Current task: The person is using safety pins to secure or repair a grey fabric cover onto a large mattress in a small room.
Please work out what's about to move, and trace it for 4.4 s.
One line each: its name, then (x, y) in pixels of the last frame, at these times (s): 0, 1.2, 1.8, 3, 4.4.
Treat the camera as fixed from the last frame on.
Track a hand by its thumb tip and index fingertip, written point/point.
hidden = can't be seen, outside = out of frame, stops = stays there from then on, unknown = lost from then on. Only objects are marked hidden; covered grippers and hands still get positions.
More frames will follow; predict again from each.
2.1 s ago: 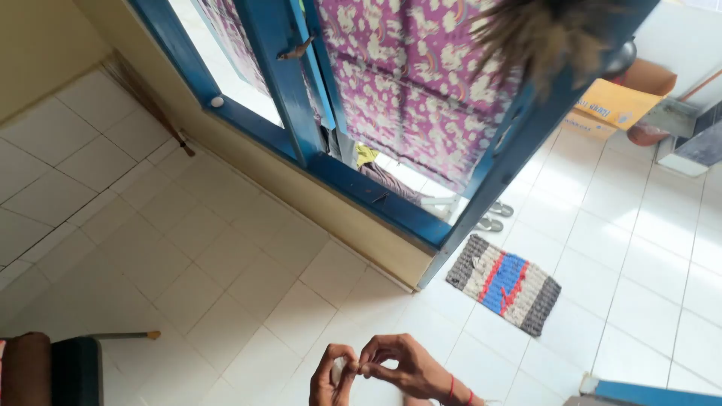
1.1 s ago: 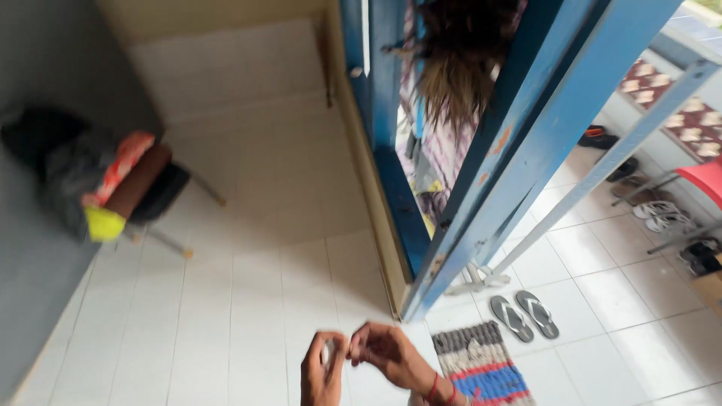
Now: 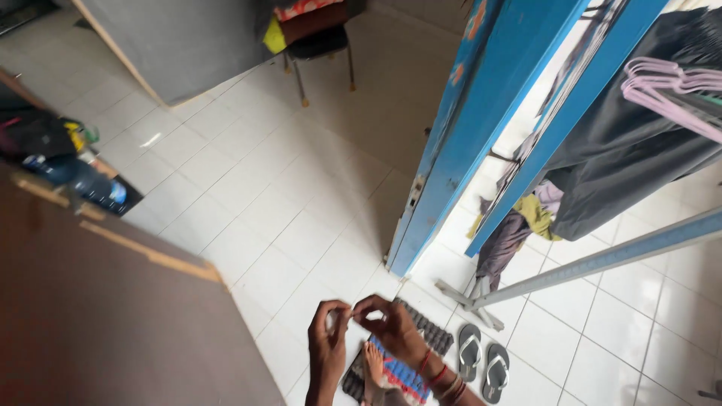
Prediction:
small metal safety pin: (352, 312) (332, 305) (312, 257) (241, 151) (318, 55)
crumpled white paper packet: (329, 321) (315, 317) (298, 269) (230, 168) hidden
left hand: (347, 310)/(349, 310) (326, 301)/(332, 305) (305, 256)/(312, 261) (239, 158)/(245, 168) (317, 63)/(320, 67)
right hand: (357, 319)/(352, 317) (333, 306)/(331, 310) (309, 257)/(312, 259) (237, 137)/(235, 134) (318, 47)/(319, 44)

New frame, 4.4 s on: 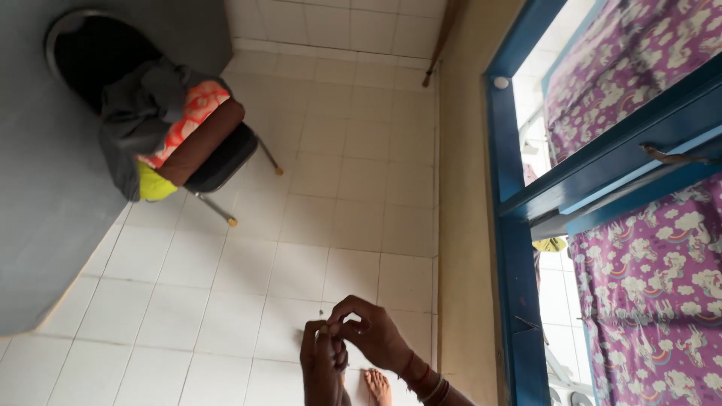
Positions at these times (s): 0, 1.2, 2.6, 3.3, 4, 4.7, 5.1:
small metal safety pin: (331, 327) (237, 205) outside outside outside outside outside
crumpled white paper packet: hidden hidden (166, 26) outside outside outside outside
left hand: (326, 325)/(337, 335) (249, 212)/(255, 221) (152, 3)/(165, 4) outside outside outside outside
right hand: (330, 326)/(333, 325) (236, 209)/(236, 208) outside outside outside outside outside

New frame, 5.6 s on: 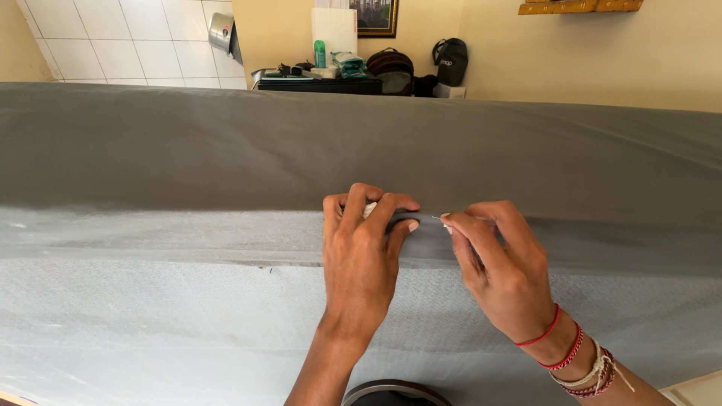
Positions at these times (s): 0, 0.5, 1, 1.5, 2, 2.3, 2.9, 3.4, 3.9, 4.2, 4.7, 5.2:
crumpled white paper packet: (369, 210) (363, 218) (375, 218) (376, 212) (390, 221) (391, 218) (391, 219) (387, 222) (386, 227) (384, 238) (383, 238) (372, 235)
left hand: (409, 217)/(416, 208) (402, 217)/(402, 202) (411, 232)/(415, 207) (416, 217)/(415, 215) (416, 218)/(410, 215) (415, 218)/(408, 215) (410, 218)/(401, 216) (411, 219)/(400, 217) (411, 225)/(397, 219) (413, 227)/(399, 222) (411, 224)/(400, 215) (402, 219)/(401, 221)
right hand: (459, 220)/(448, 221) (455, 226)/(444, 230) (456, 223)/(447, 228) (456, 226)/(448, 228) (451, 221)/(444, 224) (449, 218)/(440, 222) (448, 212)/(439, 218) (443, 210)/(434, 217) (446, 208)/(439, 225) stops

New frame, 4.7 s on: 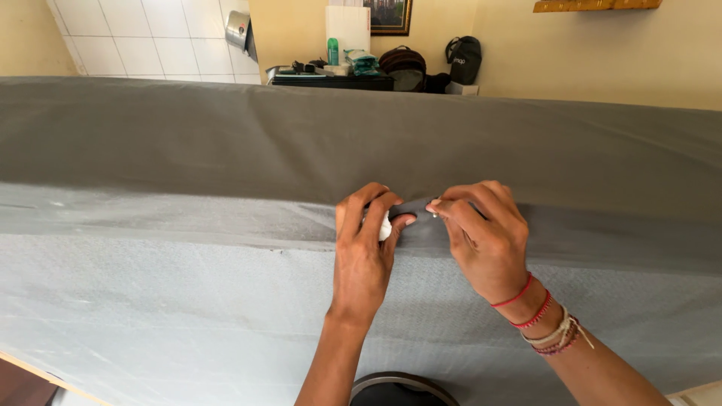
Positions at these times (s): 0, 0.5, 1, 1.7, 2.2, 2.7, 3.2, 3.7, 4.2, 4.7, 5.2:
small metal safety pin: (434, 210) (430, 212) (434, 210) (426, 203) (424, 197) (424, 201) (424, 198) (423, 204) (423, 198) (421, 200) (435, 200)
crumpled white paper packet: (385, 227) (375, 224) (380, 217) (383, 208) (381, 209) (380, 209) (380, 208) (382, 185) stops
left hand: (412, 214)/(401, 206) (403, 209)/(402, 211) (400, 206)/(402, 203) (396, 205)/(410, 201) (394, 203)/(409, 197) (396, 204)/(410, 198) (398, 201)/(413, 194) (394, 196)/(406, 192) (399, 201)/(416, 192) (401, 201)/(416, 194) (399, 205)/(413, 197)
right hand: (441, 196)/(435, 213) (446, 196)/(436, 220) (445, 191)/(439, 218) (440, 191)/(444, 209) (432, 182)/(445, 204) (434, 181)/(445, 205) (432, 182)/(441, 201) (437, 193)/(441, 212) (433, 182)/(436, 207) (431, 185)/(435, 206) (447, 189)/(452, 213)

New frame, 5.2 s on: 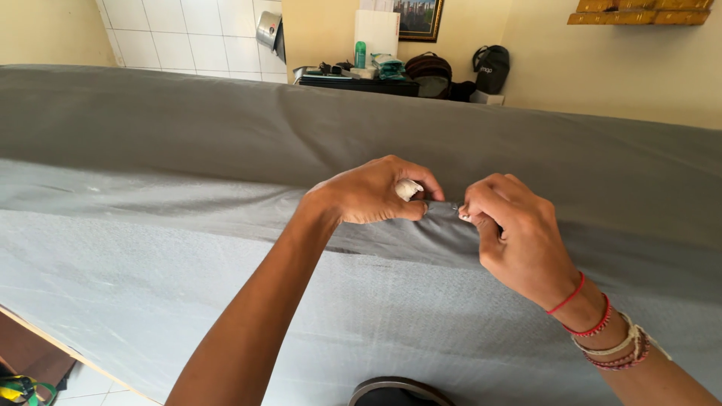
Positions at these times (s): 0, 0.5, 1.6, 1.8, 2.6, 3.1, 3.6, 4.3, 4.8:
small metal safety pin: (460, 211) (456, 210) (452, 211) (452, 210) (447, 213) (446, 216) (448, 215) (443, 214) (437, 208)
right hand: (474, 200)/(478, 225) (468, 201)/(477, 225) (464, 197)/(468, 220) (465, 195)/(469, 220) (458, 196)/(465, 219) (462, 208)/(453, 221) (481, 209)/(467, 220) (476, 203)/(454, 217) (473, 202)/(456, 218)

